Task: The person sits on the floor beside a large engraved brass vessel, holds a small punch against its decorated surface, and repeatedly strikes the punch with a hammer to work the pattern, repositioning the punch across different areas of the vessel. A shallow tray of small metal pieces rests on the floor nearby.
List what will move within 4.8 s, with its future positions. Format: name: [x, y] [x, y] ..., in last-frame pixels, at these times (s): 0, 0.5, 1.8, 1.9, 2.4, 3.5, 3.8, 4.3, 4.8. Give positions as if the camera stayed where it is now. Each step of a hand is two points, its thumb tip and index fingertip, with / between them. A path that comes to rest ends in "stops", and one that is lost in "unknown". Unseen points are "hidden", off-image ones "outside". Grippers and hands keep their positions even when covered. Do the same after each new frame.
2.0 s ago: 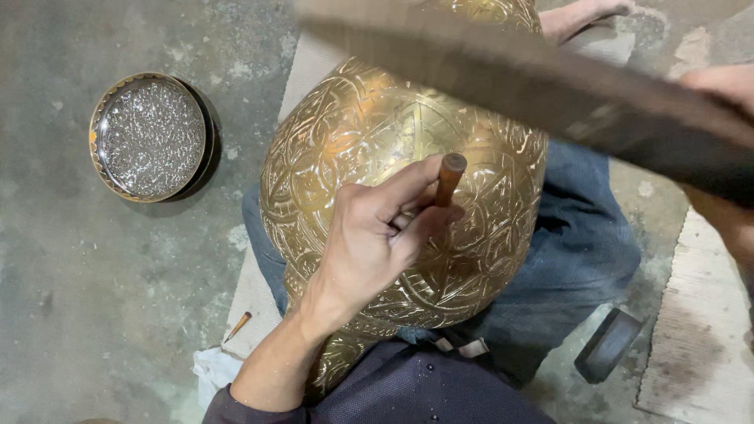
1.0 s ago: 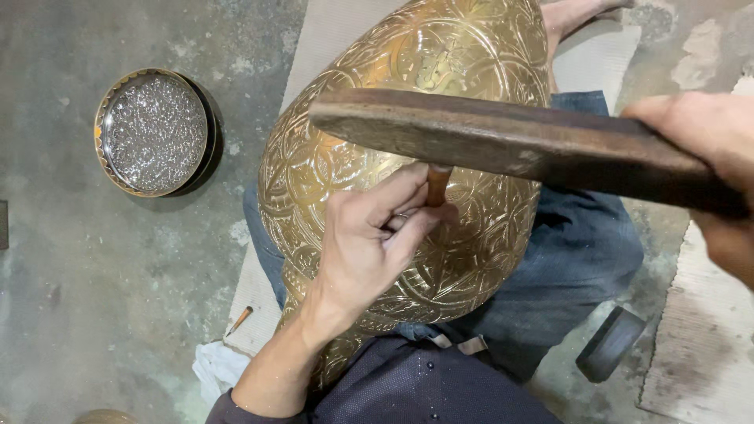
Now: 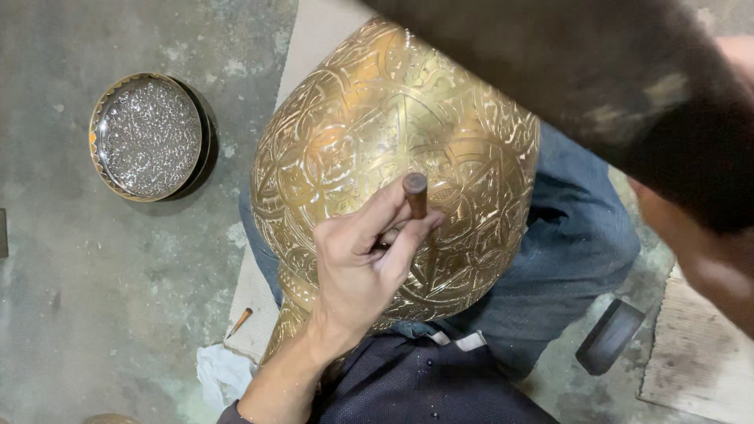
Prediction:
orange-handled metal punch: [417, 201] [415, 206] [393, 181] [394, 180] hidden [407, 186] [406, 176] [409, 173] [411, 172]
flat wooden hammer stick: [583, 71] [438, 124] [529, 147] [530, 145] [525, 151] [501, 146] [512, 128] [479, 69] [590, 30]
left hand: [425, 218]/[423, 185] [425, 222]/[421, 180] [415, 184]/[401, 158] [415, 187]/[397, 152] [418, 187]/[420, 188] [422, 188]/[422, 174] [419, 190]/[417, 167] [424, 191]/[417, 157] [430, 191]/[420, 146]
right hand: [632, 174]/[607, 118] [640, 176]/[591, 110] [650, 198]/[617, 135] [653, 193]/[618, 134] [643, 142]/[619, 81] [643, 136]/[621, 81] [630, 133]/[619, 70] [623, 134]/[600, 67] [602, 103]/[591, 66]

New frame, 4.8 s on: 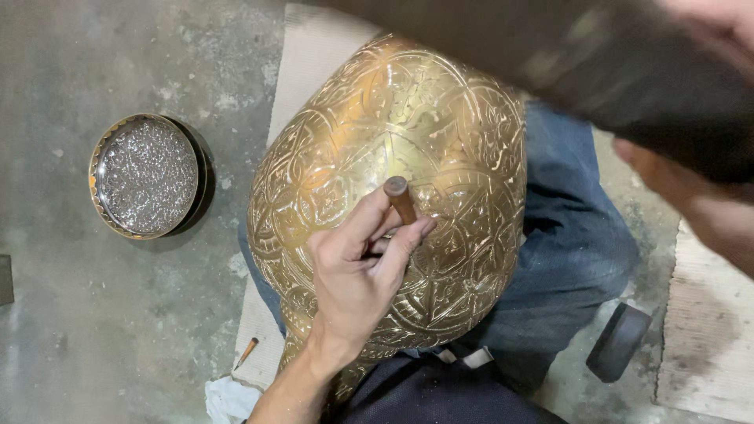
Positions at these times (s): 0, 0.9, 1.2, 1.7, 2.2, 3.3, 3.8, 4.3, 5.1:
orange-handled metal punch: [404, 206] [416, 206] [424, 211] [434, 214] [446, 218] [466, 223] [470, 227] [472, 232] [469, 240]
flat wooden hammer stick: [565, 59] [578, 68] [597, 70] [461, 143] [503, 178] [527, 156] [741, 144] [570, 146] [531, 211]
left hand: [424, 223]/[411, 181] [431, 229]/[426, 200] [436, 230]/[431, 198] [443, 239]/[431, 226] [451, 244]/[454, 203] [468, 257]/[479, 219] [471, 262]/[471, 230] [467, 264]/[475, 231] [462, 263]/[460, 243]
right hand: [584, 126]/[570, 92] [623, 162]/[610, 93] [638, 183]/[616, 122] [638, 217]/[614, 143] [631, 235]/[601, 168] [622, 249]/[613, 202] [605, 235]/[615, 201] [609, 253]/[632, 207] [593, 301]/[612, 250]

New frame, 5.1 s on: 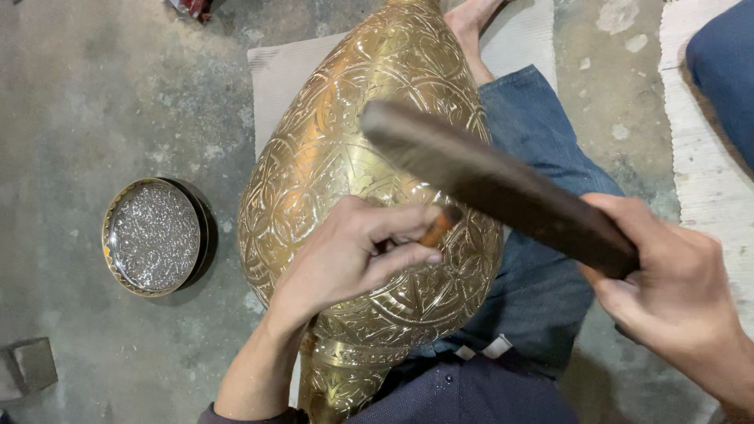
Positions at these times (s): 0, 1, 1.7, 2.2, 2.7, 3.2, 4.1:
orange-handled metal punch: [436, 230] [472, 202] [481, 215] [481, 211] [479, 213] [478, 215] [479, 227]
flat wooden hammer stick: [501, 188] [536, 264] [631, 201] [651, 151] [665, 137] [589, 163] [656, 183]
left hand: [433, 253]/[429, 234] [478, 233]/[477, 209] [481, 242]/[507, 204] [482, 241]/[505, 196] [483, 242]/[501, 200] [483, 244]/[498, 201] [479, 255]/[505, 212]
right hand: [582, 263]/[586, 209] [511, 313]/[517, 313] [560, 273]/[577, 273] [584, 247]/[602, 233] [590, 231]/[605, 225] [582, 228]/[598, 220] [582, 236]/[603, 231]

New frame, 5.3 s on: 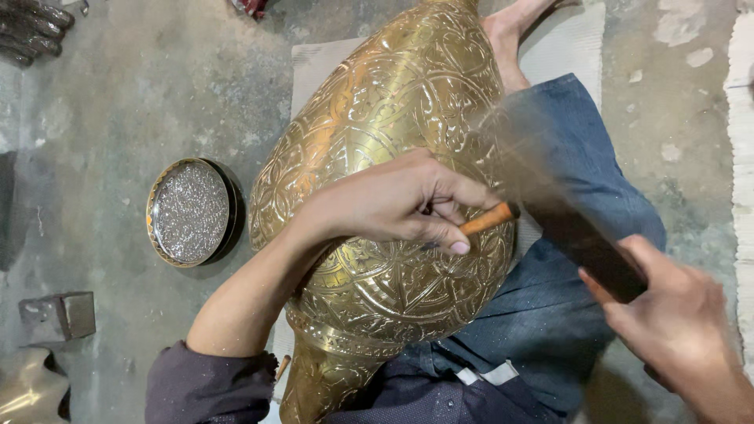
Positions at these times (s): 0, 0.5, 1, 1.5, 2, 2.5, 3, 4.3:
orange-handled metal punch: [478, 224] [479, 228] [475, 233] [477, 237] [478, 240] [477, 244] [475, 249] [470, 259]
flat wooden hammer stick: [563, 218] [698, 262] [649, 219] [571, 226] [567, 236] [683, 266] [676, 302] [627, 277]
left hand: [473, 251]/[509, 219] [472, 255]/[502, 228] [466, 260]/[506, 229] [467, 265]/[506, 238] [467, 264]/[488, 242] [462, 270]/[490, 245] [458, 276]/[498, 243] [444, 283]/[490, 253]
right hand: [599, 270]/[620, 260] [610, 264]/[621, 268] [594, 276]/[619, 279] [577, 289]/[611, 280] [572, 301]/[598, 300] [567, 296]/[599, 293] [566, 289]/[586, 295] [544, 289]/[562, 302]

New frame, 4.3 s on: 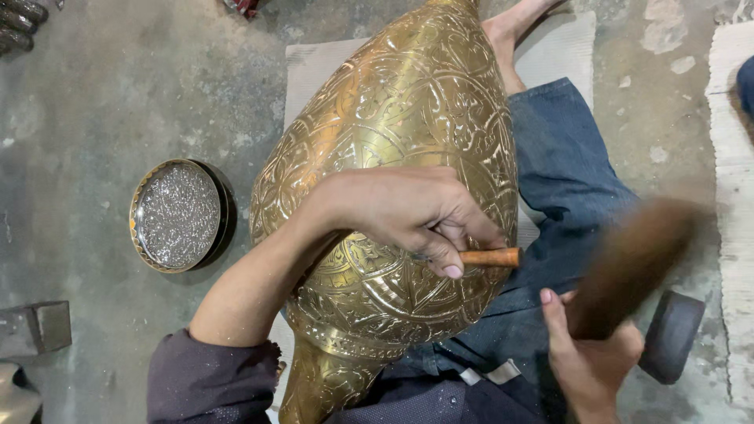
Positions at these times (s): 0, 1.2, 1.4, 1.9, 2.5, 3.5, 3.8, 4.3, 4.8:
orange-handled metal punch: [477, 257] [212, 252] [222, 246] [266, 225] [382, 166] [442, 209] [440, 209] [439, 208] [428, 203]
flat wooden hammer stick: [624, 273] [512, 328] [511, 329] [516, 319] [594, 239] [571, 236] [621, 237] [571, 222] [530, 214]
left hand: [452, 281]/[496, 251] [227, 262]/[218, 235] [241, 262]/[233, 234] [283, 247]/[281, 214] [388, 202]/[411, 153] [420, 237]/[487, 203] [422, 237]/[482, 204] [424, 236]/[482, 202] [413, 232]/[457, 206]
right hand: [544, 287]/[561, 300] [487, 313]/[494, 300] [485, 313]/[490, 305] [489, 315]/[492, 304] [526, 297]/[540, 299] [562, 266]/[584, 254] [567, 263]/[587, 258] [568, 248]/[580, 249] [573, 249]/[589, 223]

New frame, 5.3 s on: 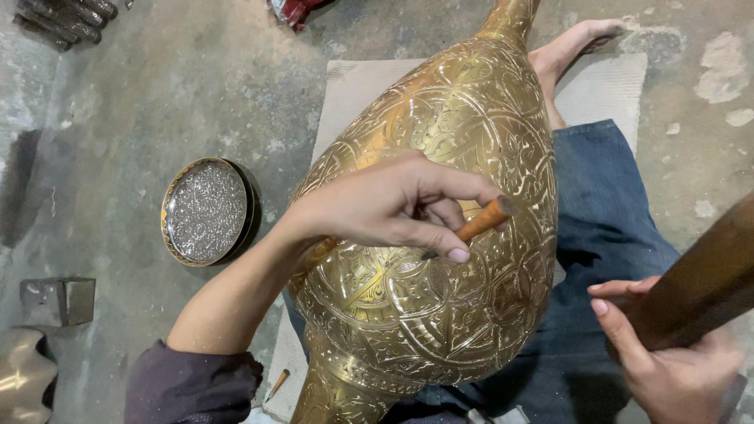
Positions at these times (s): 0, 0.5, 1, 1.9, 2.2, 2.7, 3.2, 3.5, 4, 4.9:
orange-handled metal punch: [475, 226] [480, 245] [482, 249] [478, 242] [477, 241] [479, 227] [478, 225] [477, 221] [474, 217] [454, 221]
flat wooden hammer stick: [707, 283] [711, 292] [721, 302] [701, 221] [637, 234] outside [689, 171] [734, 133] [596, 177] [578, 161]
left hand: [464, 258]/[508, 207] [464, 274]/[517, 236] [464, 275]/[524, 241] [462, 273]/[523, 233] [461, 271]/[523, 227] [464, 260]/[518, 217] [467, 262]/[526, 215] [469, 256]/[522, 211] [463, 249]/[509, 203] [449, 252]/[481, 210]
right hand: [605, 302]/[632, 293] [614, 298]/[629, 304] [625, 298]/[657, 279] [616, 304]/[637, 262] [622, 291]/[643, 260] [647, 271]/[678, 248] [653, 260]/[666, 239] [647, 258]/[670, 228] [649, 267]/[654, 221] [640, 229]/[646, 186]

